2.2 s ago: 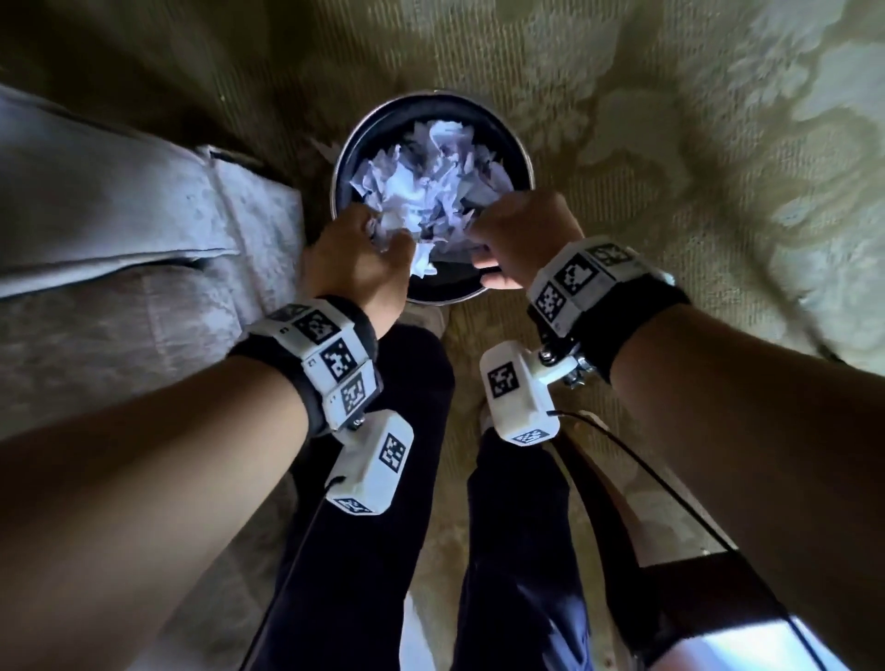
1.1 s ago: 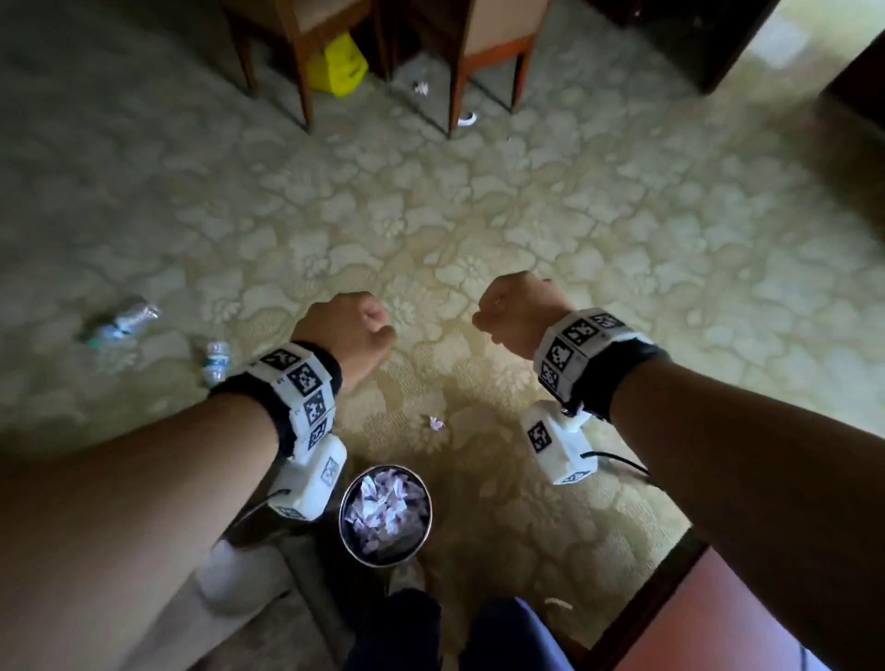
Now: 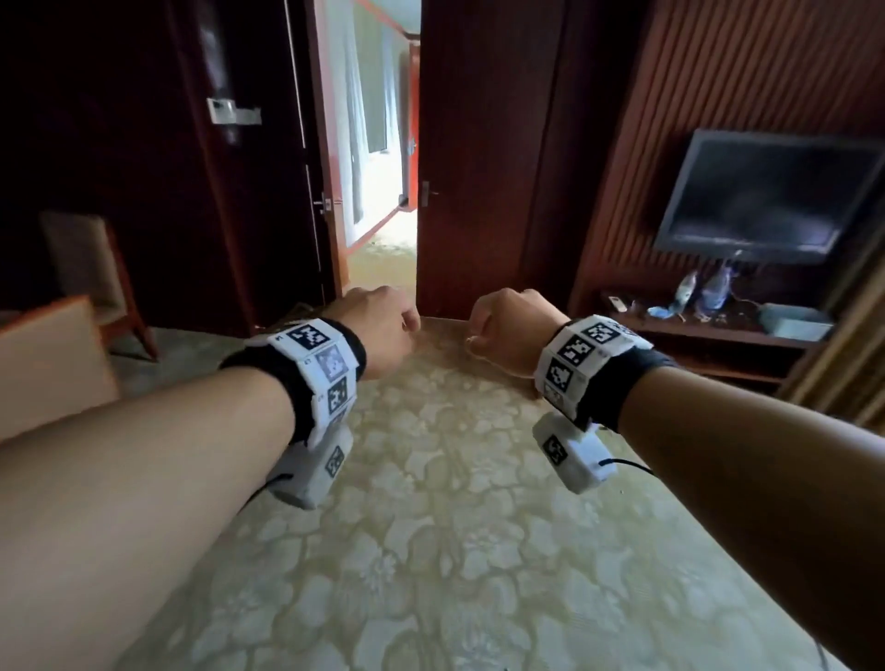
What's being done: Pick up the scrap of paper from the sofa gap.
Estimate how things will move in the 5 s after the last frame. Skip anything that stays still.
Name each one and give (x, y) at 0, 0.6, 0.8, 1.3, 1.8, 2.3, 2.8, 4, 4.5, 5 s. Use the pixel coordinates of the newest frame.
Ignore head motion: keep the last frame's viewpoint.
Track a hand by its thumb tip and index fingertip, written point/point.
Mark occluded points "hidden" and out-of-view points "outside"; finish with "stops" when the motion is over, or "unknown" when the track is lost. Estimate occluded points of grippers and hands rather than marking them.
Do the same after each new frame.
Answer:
left hand: (422, 335)/(420, 334) (647, 213)/(641, 212) (739, 224)/(733, 224) outside outside outside outside outside outside outside
right hand: (467, 341)/(477, 341) (677, 224)/(686, 229) (780, 228)/(784, 235) outside outside outside outside outside outside outside

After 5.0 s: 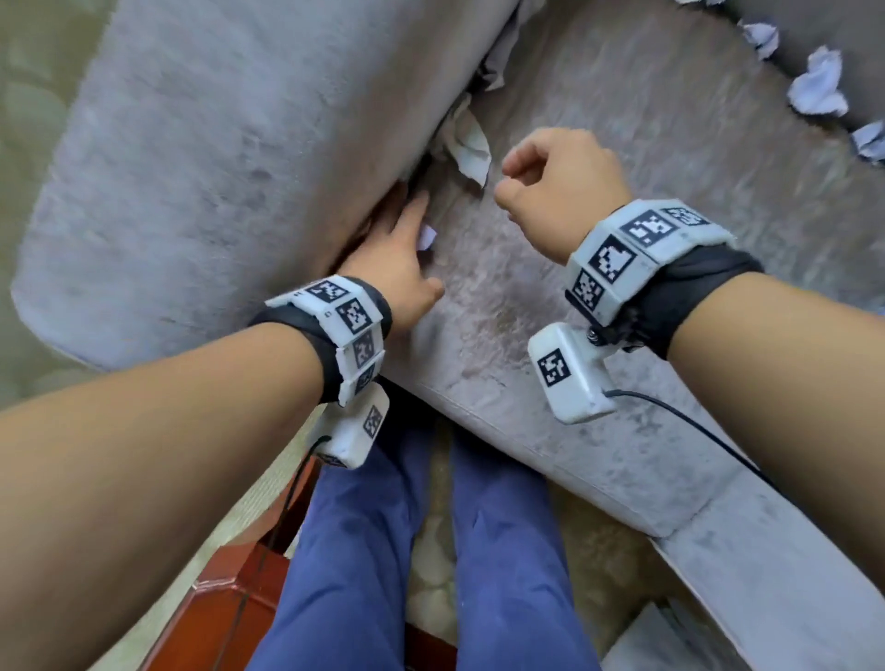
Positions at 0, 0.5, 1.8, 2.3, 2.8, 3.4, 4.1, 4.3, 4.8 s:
small lavender paper scrap: (426, 238) (429, 251) (528, 86) hidden hidden hidden hidden hidden hidden
off-white paper scrap: (467, 141) (457, 132) (652, 61) (667, 39) (669, 67) (660, 17) hidden hidden hidden
narrow paper strip: (501, 53) (501, 53) (501, 53) (501, 53) (501, 53) (504, 107) hidden hidden hidden
left hand: (435, 278)/(424, 192) (430, 240)/(414, 258) (532, 69)/(515, 89) (524, 84)/(527, 112) (542, 73)/(500, 72) (554, 66)/(522, 105) (540, 69)/(535, 68) (541, 68)/(534, 73) (542, 66)/(542, 66)
right hand: (501, 181)/(497, 176) (445, 165)/(468, 107) (606, 99)/(607, 77) (632, 102)/(622, 70) (628, 113)/(621, 84) (618, 56)/(612, 32) outside outside outside/(615, 25)

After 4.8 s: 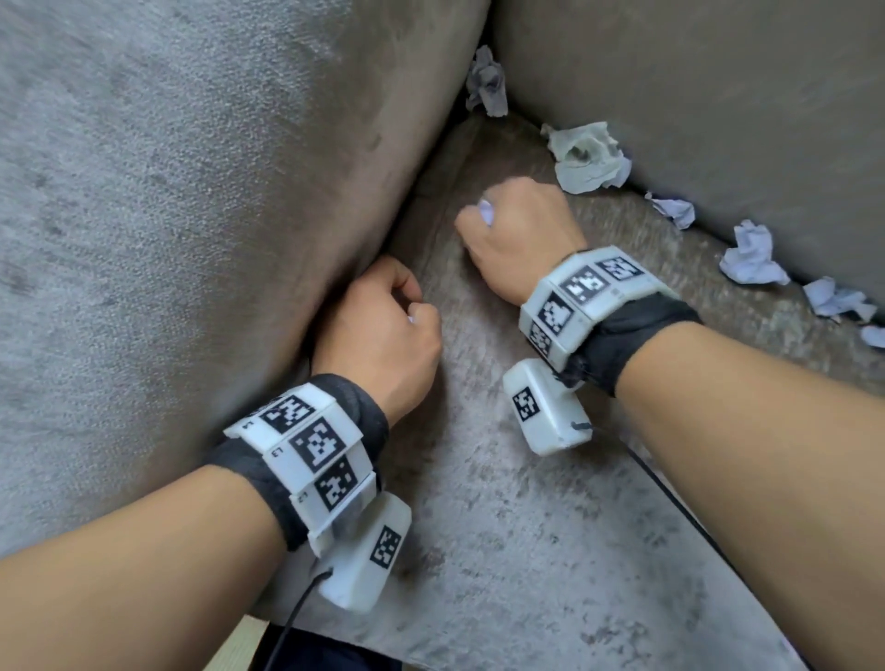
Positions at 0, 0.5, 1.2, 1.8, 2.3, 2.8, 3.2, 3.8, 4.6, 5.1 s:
small crumpled paper scrap: (485, 212) (622, 231) (628, 237) (637, 247) (619, 229) (576, 191) hidden hidden hidden hidden
crumpled lavender paper scrap: (485, 82) (485, 82) (510, 118) (514, 172) (498, 191) (437, 258) (433, 265) (432, 273) (440, 264) hidden
large crumpled white tissue: (588, 156) (588, 156) (588, 156) (588, 156) (588, 156) (570, 154) (553, 146) (574, 146) (553, 217) (663, 298)
left hand: (419, 301)/(419, 301) (514, 149)/(515, 69) (521, 130)/(499, 131) (554, 146)/(490, 183) (494, 197)/(486, 199) (440, 263)/(465, 253) (440, 270)/(460, 267) (441, 280)/(457, 281) (454, 275)/(468, 274) (622, 214)/(614, 187)
right hand: (468, 207)/(498, 244) (608, 221)/(591, 235) (615, 219)/(605, 211) (617, 228)/(613, 218) (603, 212)/(610, 182) (553, 179)/(578, 113) (549, 164)/(569, 160) (549, 196)/(567, 115) (574, 239)/(592, 275) (693, 273)/(710, 296)

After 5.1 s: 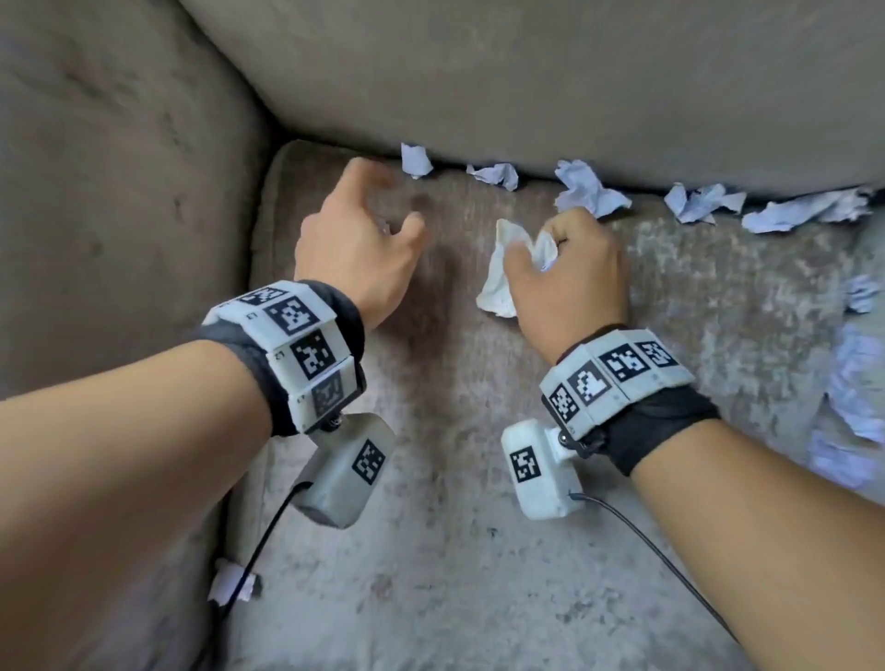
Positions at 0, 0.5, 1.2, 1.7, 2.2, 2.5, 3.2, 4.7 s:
large crumpled white tissue: (509, 266) (527, 308) (527, 319) (524, 306) (490, 251) (486, 258) (491, 300) (649, 285)
small lavender paper wad: (415, 161) (415, 161) (530, 190) hidden hidden hidden hidden hidden
small twisted paper scrap: (494, 174) (494, 174) (494, 174) (494, 174) (494, 174) (488, 178) (536, 270) hidden
large lavender paper wad: (588, 190) (588, 190) (588, 190) (588, 190) (588, 190) (588, 190) (588, 190) (564, 287)
left hand: (413, 208)/(402, 184) (465, 193)/(436, 161) (554, 213)/(557, 169) (525, 213)/(508, 237) (397, 251)/(397, 260) (365, 265)/(361, 278) (415, 277)/(420, 278) (601, 286)/(545, 328)
right hand: (513, 236)/(536, 253) (526, 275)/(546, 280) (528, 281)/(543, 280) (533, 274)/(544, 282) (515, 195)/(497, 170) (475, 186)/(484, 181) (529, 247)/(520, 274) (692, 233)/(696, 201)

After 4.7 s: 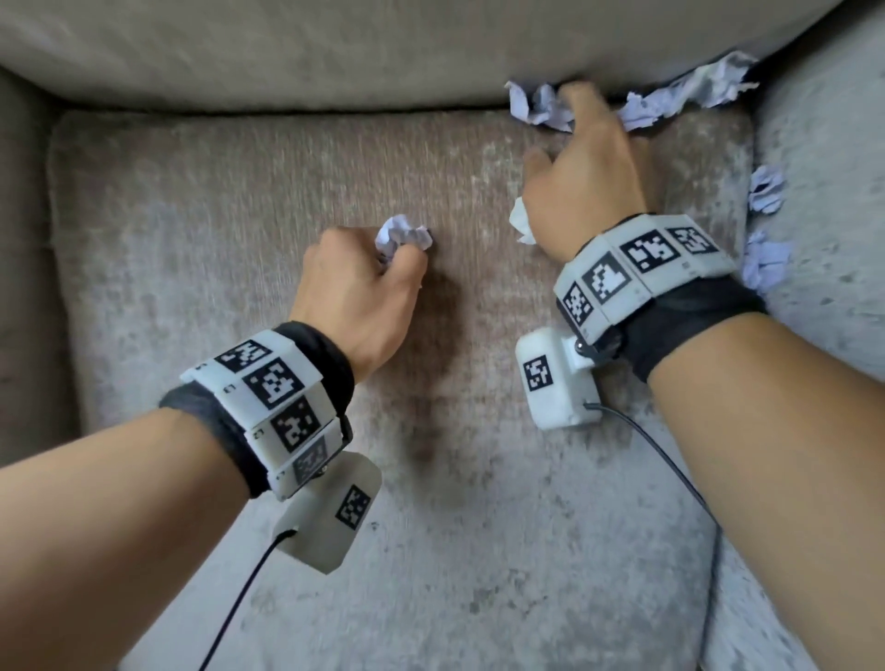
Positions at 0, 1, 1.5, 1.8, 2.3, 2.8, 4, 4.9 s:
large crumpled white tissue: (521, 220) (487, 262) (530, 443) (553, 505) (602, 522) (695, 590) (664, 514) (670, 519)
large lavender paper wad: (402, 237) (371, 333) (397, 403) (393, 433) (482, 470) (680, 463) (608, 447) (612, 448)
folded lavender paper scrap: (539, 107) (531, 201) (587, 399) (627, 474) (670, 502) (760, 563) hidden hidden
thin crumpled paper scrap: hidden hidden (739, 490) (739, 490) (739, 490) (739, 490) (726, 465) (731, 477)
left hand: (425, 226)/(392, 288) (371, 336)/(408, 332) (394, 408)/(415, 452) (395, 437)/(416, 484) (487, 493)/(512, 511) (729, 480)/(670, 497) (636, 462)/(595, 486) (641, 466)/(598, 488)
right hand: (541, 146)/(545, 106) (527, 219)/(525, 246) (568, 378)/(553, 453) (610, 461)/(619, 553) (662, 483)/(639, 475) (784, 566)/(813, 514) (730, 478)/(718, 481) (742, 486)/(712, 482)

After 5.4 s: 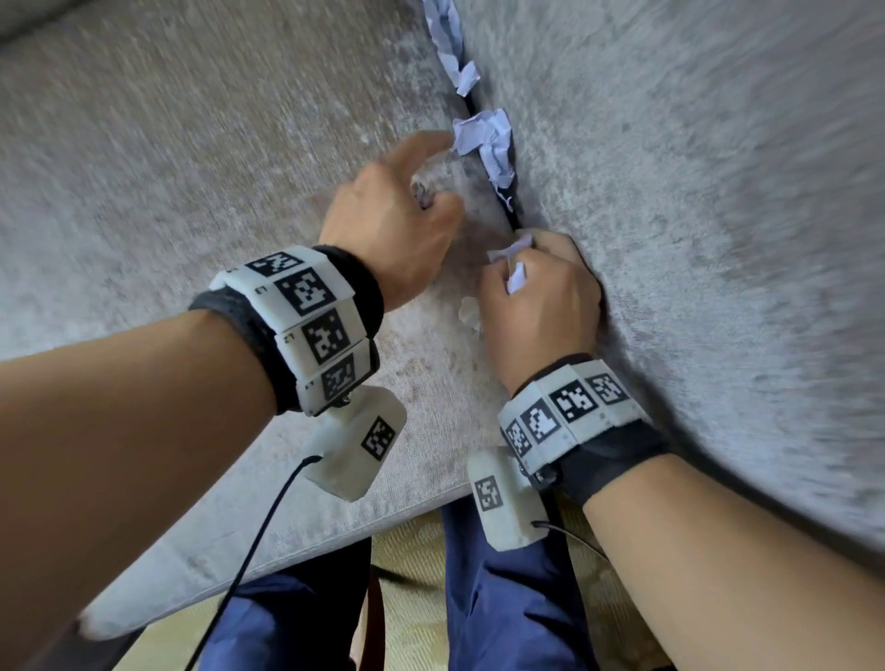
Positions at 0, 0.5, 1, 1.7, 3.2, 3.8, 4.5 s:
large crumpled white tissue: (470, 313) (480, 300) (472, 298) (411, 190) (372, 79) (380, 80) (407, 65)
thin crumpled paper scrap: (513, 260) (525, 254) (521, 239) (451, 89) (421, 19) outside hidden
wide lavender paper scrap: (485, 141) (491, 150) (427, 208) (205, 209) outside (212, 59) (144, 111)
crumpled lavender paper strip: (449, 44) (449, 44) (449, 44) (449, 44) (402, 17) (394, 66) (417, 67)
left hand: (439, 189)/(456, 128) (504, 158)/(495, 145) (439, 149)/(424, 196) (210, 212)/(230, 189) outside (218, 27)/(223, 85) (145, 77)/(147, 37)
right hand: (507, 260)/(488, 281) (506, 242)/(517, 213) (506, 226)/(496, 240) (423, 62)/(438, 44) (397, 0)/(391, 31) outside outside

